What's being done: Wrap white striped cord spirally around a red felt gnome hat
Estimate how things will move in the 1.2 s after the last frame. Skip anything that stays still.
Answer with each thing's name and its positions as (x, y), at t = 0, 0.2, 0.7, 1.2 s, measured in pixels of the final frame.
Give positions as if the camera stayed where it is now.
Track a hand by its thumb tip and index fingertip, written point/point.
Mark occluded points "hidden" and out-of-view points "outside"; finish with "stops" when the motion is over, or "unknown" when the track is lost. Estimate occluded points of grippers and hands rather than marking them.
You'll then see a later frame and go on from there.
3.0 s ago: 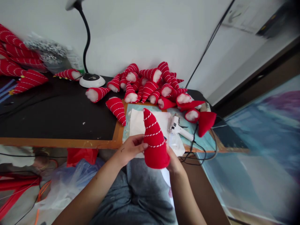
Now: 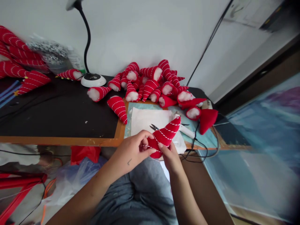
red felt gnome hat with striped cord: (164, 137) (165, 139) (169, 143) (164, 142)
left hand: (154, 149)/(153, 141) (155, 147)/(150, 140) (159, 146)/(153, 145) (155, 153)/(154, 151)
right hand: (157, 142)/(156, 135) (164, 143)/(160, 134) (176, 147)/(162, 130) (172, 143)/(164, 132)

